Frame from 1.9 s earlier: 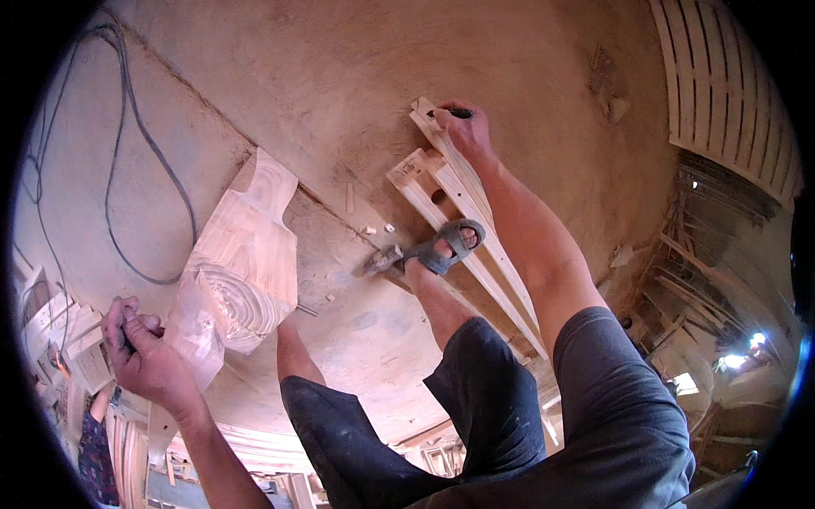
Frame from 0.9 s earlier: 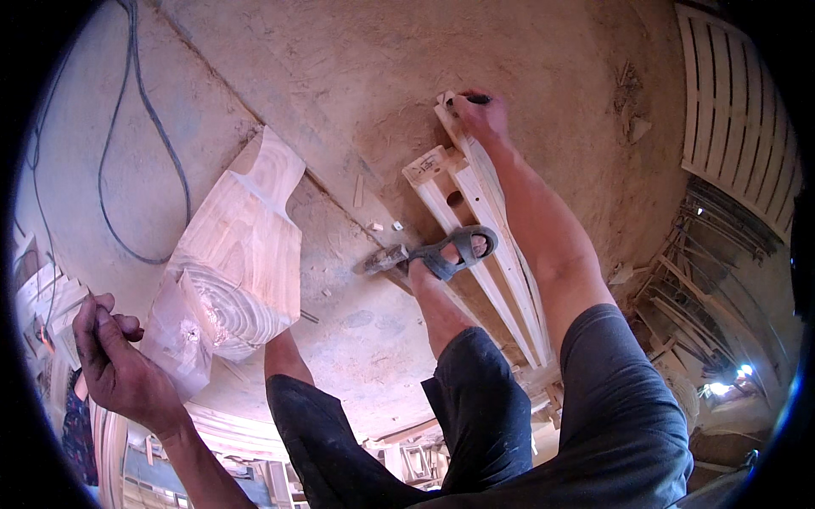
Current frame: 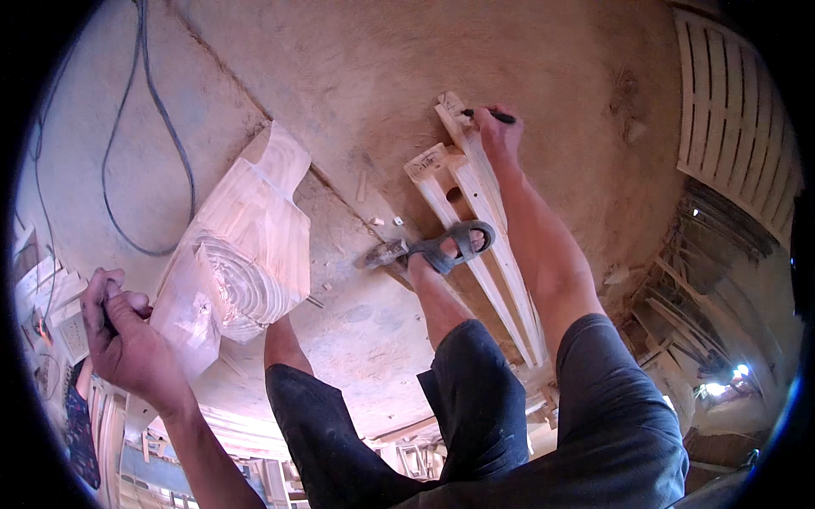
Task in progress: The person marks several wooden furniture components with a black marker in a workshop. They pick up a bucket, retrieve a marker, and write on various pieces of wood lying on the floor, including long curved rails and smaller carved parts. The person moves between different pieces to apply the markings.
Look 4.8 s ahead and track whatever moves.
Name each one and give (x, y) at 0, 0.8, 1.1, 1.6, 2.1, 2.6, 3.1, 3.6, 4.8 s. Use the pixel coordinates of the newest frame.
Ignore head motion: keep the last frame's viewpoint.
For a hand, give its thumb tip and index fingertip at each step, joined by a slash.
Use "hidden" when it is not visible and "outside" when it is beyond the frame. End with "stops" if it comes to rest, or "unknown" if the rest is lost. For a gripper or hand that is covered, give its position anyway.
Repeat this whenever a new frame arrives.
black marker pen: (492, 115) (471, 104) (478, 118) (485, 128) (476, 112) (475, 111) (479, 113) (477, 112) (497, 114)
right hand: (479, 112)/(478, 116) (460, 104)/(459, 104) (465, 117)/(467, 121) (475, 128)/(475, 125) (462, 114)/(464, 116) (463, 113)/(463, 115) (461, 116)/(465, 119) (464, 117)/(463, 115) (486, 115)/(485, 111)

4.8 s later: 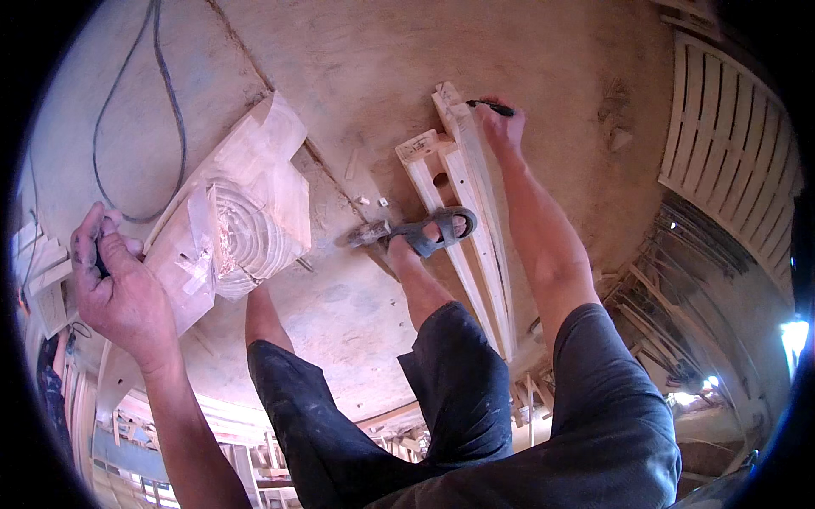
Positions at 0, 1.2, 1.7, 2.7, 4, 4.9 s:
black marker pen: (493, 107) (459, 448) (397, 449) (275, 260) (283, 259) (284, 255)
black marker cap: (101, 260) hidden hidden (92, 182) (87, 198) (88, 197)
left hand: (106, 227)/(107, 205) (137, 225)/(138, 195) (118, 236)/(116, 203) (100, 186)/(99, 158) (96, 197)/(95, 167) (98, 197)/(94, 166)
right hand: (482, 107)/(481, 104) (451, 449)/(455, 436) (392, 452)/(393, 438) (259, 253)/(254, 245) (262, 252)/(257, 240) (260, 248)/(257, 238)

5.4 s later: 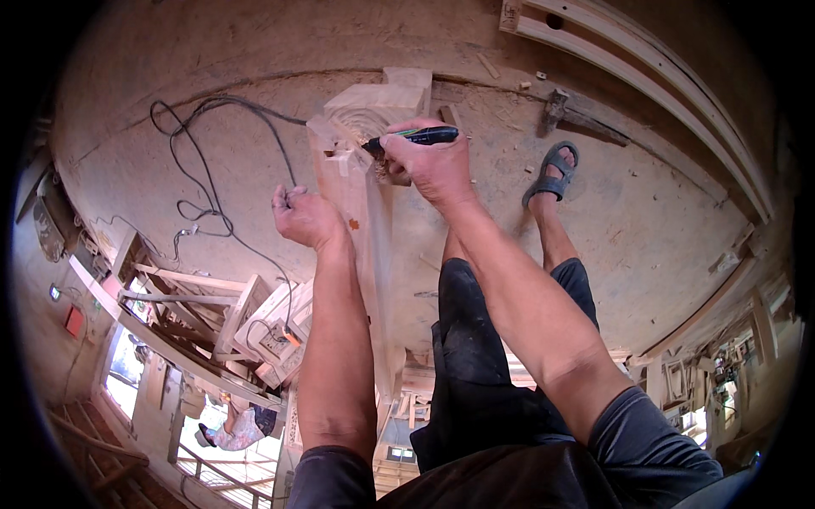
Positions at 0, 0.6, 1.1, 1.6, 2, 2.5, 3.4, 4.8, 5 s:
black marker pen: (413, 137) (445, 150) (640, 241) (671, 412) outside (501, 508) (530, 503) (623, 400) (622, 391)
black marker cap: (288, 200) (286, 200) (330, 314) (406, 451) outside (465, 506) (526, 508) (622, 399) (623, 389)
left hand: (292, 195)/(283, 185) (293, 196)/(282, 187) (305, 199)/(286, 187) (468, 419)/(451, 382) outside (471, 508)/(451, 503) outside/(519, 508) (695, 356)/(696, 347) (748, 317)/(749, 310)
right hand: (387, 140)/(391, 137) (425, 147)/(421, 151) (633, 235)/(630, 232) (644, 423)/(658, 404) outside outside (541, 504)/(532, 503) (622, 402)/(626, 398) (621, 391)/(624, 391)

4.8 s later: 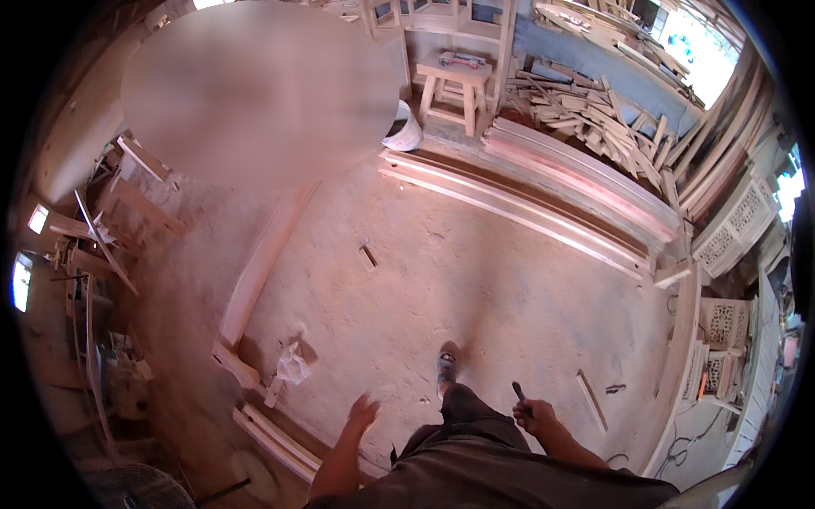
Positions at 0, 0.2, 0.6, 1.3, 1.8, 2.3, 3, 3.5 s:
black marker pen: (521, 398) (508, 374) (396, 134) hidden hidden hidden hidden hidden
black marker cap: (517, 387) (502, 365) (391, 127) hidden hidden hidden hidden hidden
left hand: (382, 410)/(372, 397) (312, 457)/(312, 457) (331, 408)/(331, 411) (280, 293)/(282, 296) (291, 265)/(296, 270) (262, 263)/(261, 274) (267, 255)/(273, 270) (198, 245)/(199, 256)
right hand: (524, 399)/(517, 403) (510, 375)/(508, 380) (414, 135)/(411, 146) (486, 240)/(485, 239) (374, 110)/(374, 114) (352, 135)/(354, 138) (270, 144)/(272, 146) (208, 165)/(209, 168)

